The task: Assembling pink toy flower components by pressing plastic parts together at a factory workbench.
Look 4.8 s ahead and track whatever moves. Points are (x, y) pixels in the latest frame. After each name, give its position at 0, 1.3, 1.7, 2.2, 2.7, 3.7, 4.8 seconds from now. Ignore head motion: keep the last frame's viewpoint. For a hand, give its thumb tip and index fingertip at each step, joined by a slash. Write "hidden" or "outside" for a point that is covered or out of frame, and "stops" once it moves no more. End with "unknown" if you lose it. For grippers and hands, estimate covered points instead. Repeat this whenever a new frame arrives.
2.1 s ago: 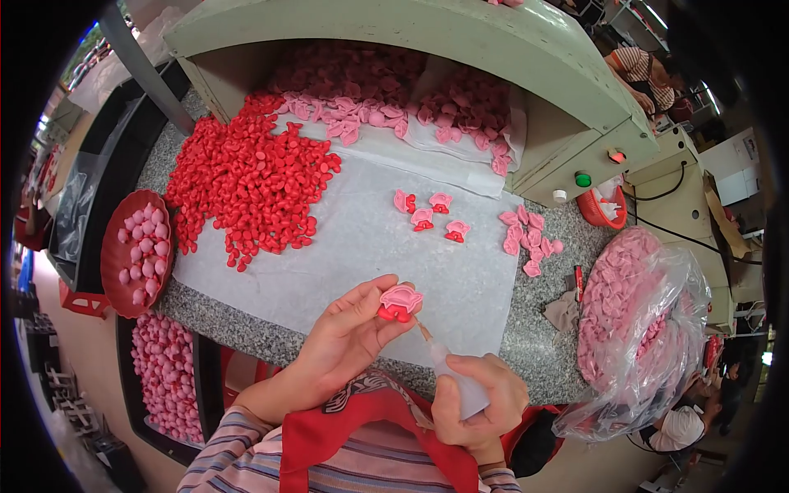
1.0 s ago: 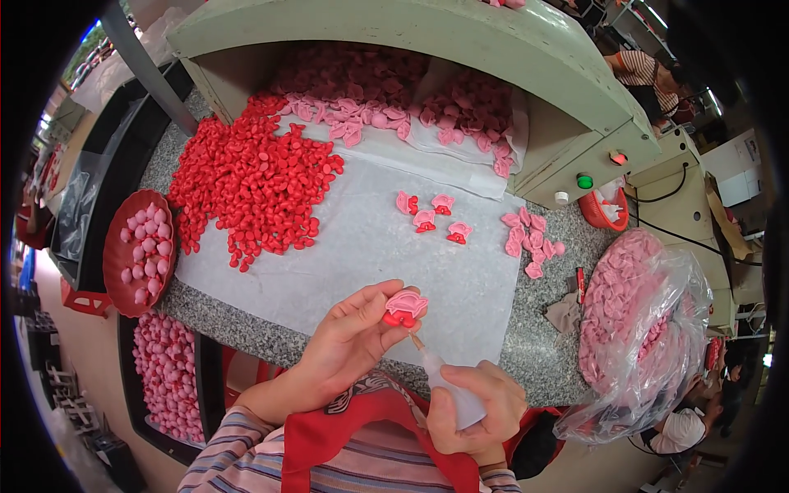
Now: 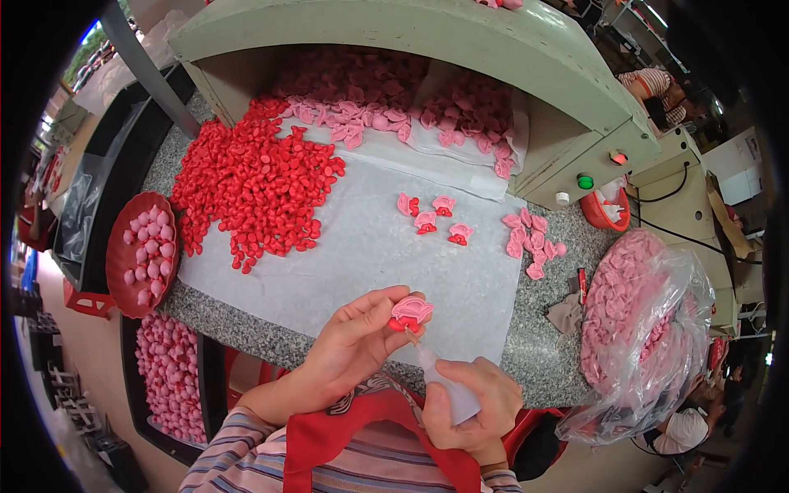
pink toy body with red feet: (411, 313) (383, 296) (386, 304) (370, 308) (371, 302) (437, 304) (444, 331)
translucent glue bottle: (449, 391) (472, 310) (451, 308) (447, 301) (450, 306) (480, 352) (477, 384)
pink rounded plastic shell: hidden (449, 307) (451, 300) hidden hidden (452, 312) (451, 336)
left hand: (381, 299)/(406, 289) (372, 292)/(388, 281) (377, 299)/(392, 290) (362, 307)/(380, 296) (371, 317)/(386, 303) (415, 302)/(434, 284) (427, 343)/(445, 314)
right hand: (437, 383)/(450, 363) (460, 311)/(463, 311) (450, 308)/(460, 303) (445, 304)/(455, 296) (447, 310)/(453, 298) (447, 330)/(466, 301) (447, 349)/(464, 332)

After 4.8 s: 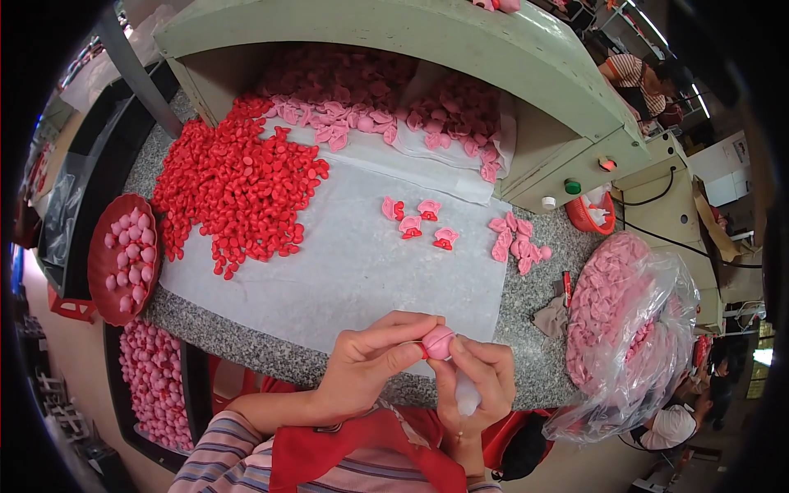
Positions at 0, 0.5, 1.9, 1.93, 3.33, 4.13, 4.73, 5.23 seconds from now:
pink toy body with red feet: (432, 340) (425, 353) (423, 341) (424, 343) (408, 321) (432, 294) (438, 319) (443, 341)
translucent glue bottle: (466, 392) (449, 409) (483, 359) (484, 358) (444, 359) (549, 335) (483, 356) (497, 368)
pink rounded plastic shell: (439, 345) (432, 354) (425, 348) (426, 349) (400, 326) (427, 300) hidden hidden
grey-brown cloth rag: (551, 319) (551, 319) (551, 319) (551, 319) (551, 319) (548, 313) (460, 309) (463, 325)
left hand: (414, 353)/(433, 323) (419, 368)/(429, 336) (401, 346)/(410, 329) (404, 349)/(411, 328) (397, 329)/(401, 308) (414, 280)/(439, 293) (434, 303)/(453, 317) (430, 327)/(449, 334)
right hand: (434, 357)/(453, 341) (421, 364)/(441, 355) (423, 364)/(441, 346) (426, 363)/(442, 346) (412, 345)/(434, 329) (541, 324)/(555, 322) (460, 333)/(468, 324) (471, 343)/(484, 333)

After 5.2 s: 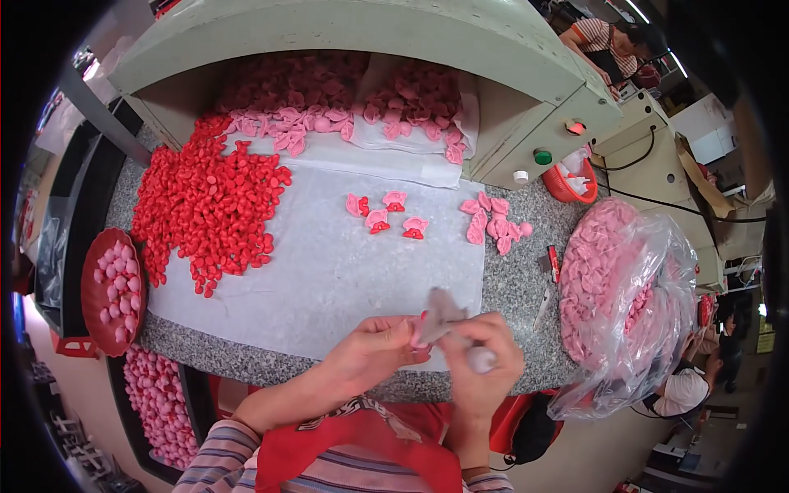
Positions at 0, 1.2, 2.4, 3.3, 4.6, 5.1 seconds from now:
pink toy body with red feet: (420, 335) (418, 347) (411, 346) stops
translucent glue bottle: (481, 359) (456, 368) (437, 357) (434, 360) stops
grey-brown cloth rag: (439, 317) (527, 303) stops
left hand: (404, 323)/(427, 327) (416, 359)/(425, 319) (413, 365)/(424, 327) (410, 361)/(416, 335) stops
right hand: (452, 335)/(462, 323) (416, 357)/(423, 334) (382, 379)/(406, 292) (379, 365)/(396, 311) (380, 369)/(396, 315) (376, 374)/(393, 317)

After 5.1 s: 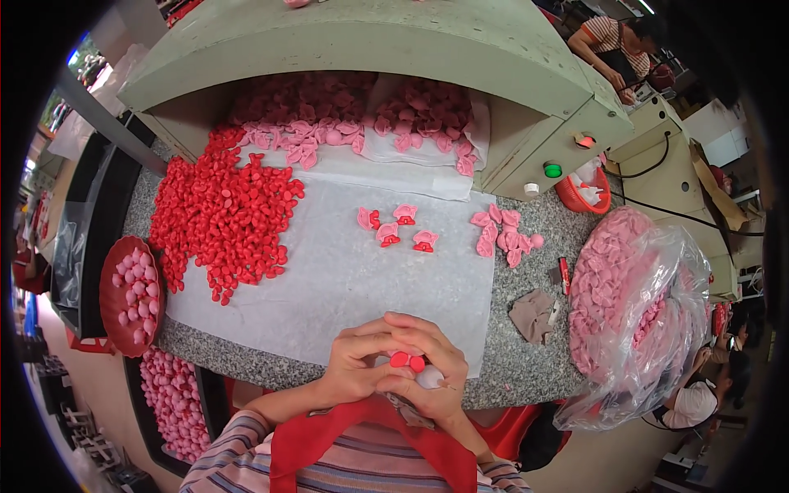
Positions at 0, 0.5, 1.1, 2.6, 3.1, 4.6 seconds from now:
pink toy body with red feet: (407, 361) (395, 344) (391, 341) (421, 331) hidden (458, 351)
translucent glue bottle: (430, 376) (445, 363) (444, 367) (471, 352) (443, 358) (486, 353)
pink rounded plastic shell: hidden (409, 350) (404, 346) (412, 328) hidden (451, 351)
left hand: (409, 372)/(415, 349) (391, 351)/(408, 332) (388, 346)/(401, 333) (424, 341)/(428, 324) (410, 332)/(426, 315) (434, 367)/(448, 341)
right hand: (377, 384)/(394, 332) (409, 360)/(425, 349) (407, 350)/(416, 344) (438, 339)/(447, 334) (422, 340)/(424, 331) (461, 367)/(472, 333)

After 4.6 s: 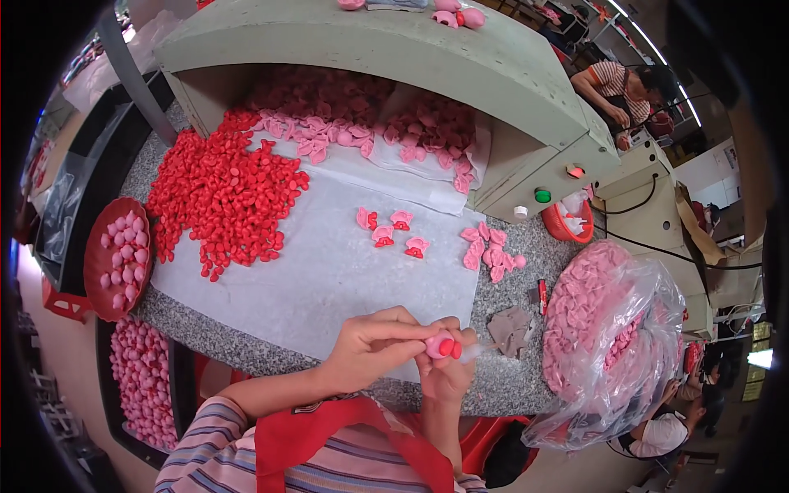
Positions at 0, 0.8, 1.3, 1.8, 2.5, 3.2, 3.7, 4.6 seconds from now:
pink toy body with red feet: (444, 346) (431, 354) (428, 334) (417, 343) (400, 334) (404, 373) stops
translucent glue bottle: (469, 352) (461, 356) (461, 354) (456, 359) (473, 317) stops
pink rounded plastic shell: (436, 346) (426, 349) (428, 326) (418, 336) (407, 339) (412, 371) (408, 368) (410, 363)
left hand: (420, 359)/(436, 335) (409, 357)/(418, 348) (410, 337)/(418, 319) (409, 361)/(425, 327) (390, 327)/(415, 313) (395, 368)/(414, 356) (395, 369)/(409, 358) (398, 362)/(412, 349)
right hand: (444, 362)/(457, 332) (427, 370)/(447, 347) (420, 351)/(443, 328) (410, 356)/(430, 333) (464, 318)/(482, 300) (410, 382)/(402, 333) (402, 379)/(392, 340) (403, 378)/(392, 336)

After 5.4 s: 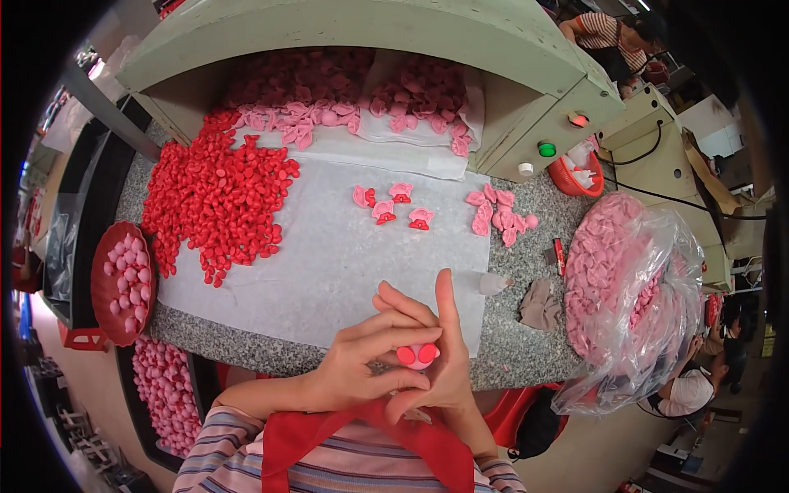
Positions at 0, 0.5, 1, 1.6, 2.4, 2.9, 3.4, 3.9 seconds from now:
pink toy body with red feet: (417, 355) (412, 353) (419, 354) (396, 344) (406, 308) (405, 319) (404, 329) (410, 329)
pink rounded plastic shell: (418, 364) (411, 359) (409, 354) (407, 349) (402, 314) (404, 323) (406, 331) (415, 327)
grey-brown cloth rag: (540, 304) (540, 304) (540, 304) (540, 304) (533, 299) (430, 315) (395, 304) (406, 295)
right hand: (398, 428)/(446, 271) (391, 418)/(428, 264) (392, 403)/(388, 314) (411, 349)/(420, 339) (521, 311)/(527, 303) (440, 331)/(447, 316) (418, 333)/(417, 309) (432, 320)/(418, 306)

